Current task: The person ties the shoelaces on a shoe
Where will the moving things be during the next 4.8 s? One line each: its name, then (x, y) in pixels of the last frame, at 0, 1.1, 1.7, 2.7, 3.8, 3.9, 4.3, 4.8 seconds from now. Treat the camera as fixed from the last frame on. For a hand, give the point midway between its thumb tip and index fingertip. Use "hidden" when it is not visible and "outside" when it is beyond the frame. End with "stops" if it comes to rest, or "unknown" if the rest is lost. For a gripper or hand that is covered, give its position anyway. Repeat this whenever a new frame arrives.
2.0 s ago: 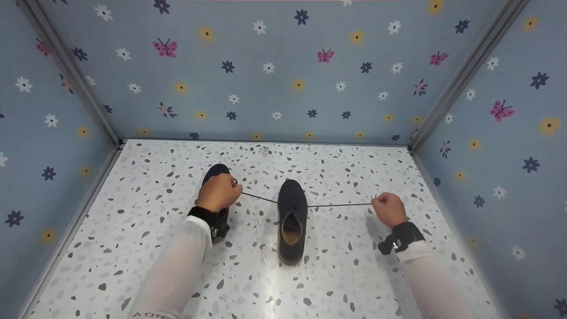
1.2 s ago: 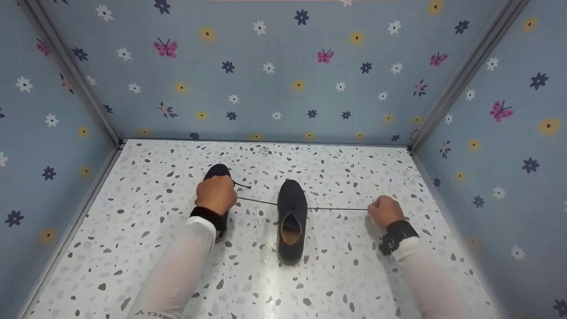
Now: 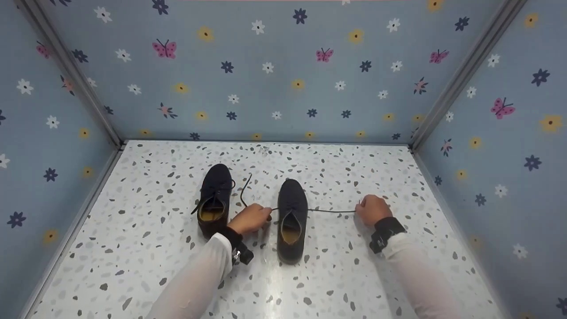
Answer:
black shoelace: (293, 208) (294, 206) (289, 200) (286, 198) (281, 195) stops
left hand: (264, 210) (269, 202) (271, 205) (275, 198) (258, 184) (257, 180) (260, 187) (266, 194)
right hand: (354, 204) (334, 167) (269, 156) (283, 194) (284, 199) stops

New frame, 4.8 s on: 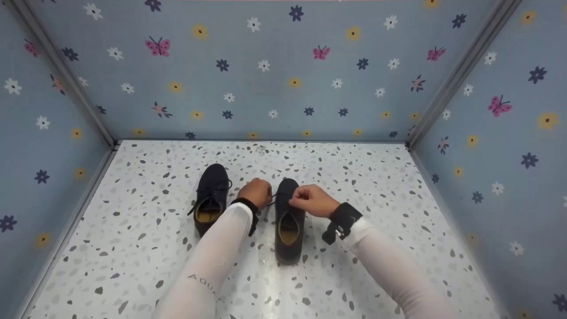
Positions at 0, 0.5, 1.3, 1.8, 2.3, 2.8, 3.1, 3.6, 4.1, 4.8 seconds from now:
black shoelace: (279, 198) (281, 197) (290, 200) (291, 204) (295, 206) (294, 200) stops
left hand: (263, 194) (259, 185) (288, 220) (300, 228) (287, 212) (286, 196) (286, 198) (284, 195) stops
right hand: (286, 200) (289, 194) (294, 185) (293, 186) (293, 186) (290, 186) (289, 184) (296, 189) (286, 208) (287, 198)

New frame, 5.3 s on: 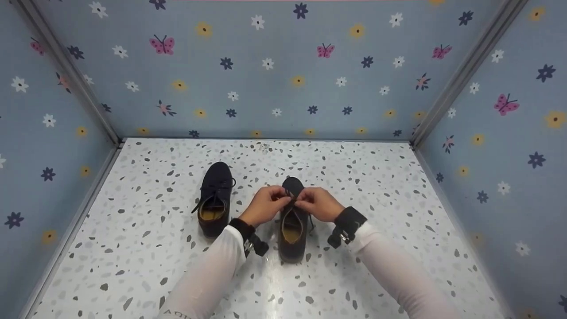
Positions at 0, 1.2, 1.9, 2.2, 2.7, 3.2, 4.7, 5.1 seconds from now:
left hand: (284, 195) (286, 205) (281, 194) (285, 196) (285, 196) (283, 197) (265, 195) (271, 194)
right hand: (291, 199) (294, 196) (291, 196) (293, 196) (295, 197) (292, 209) (313, 201) (310, 198)

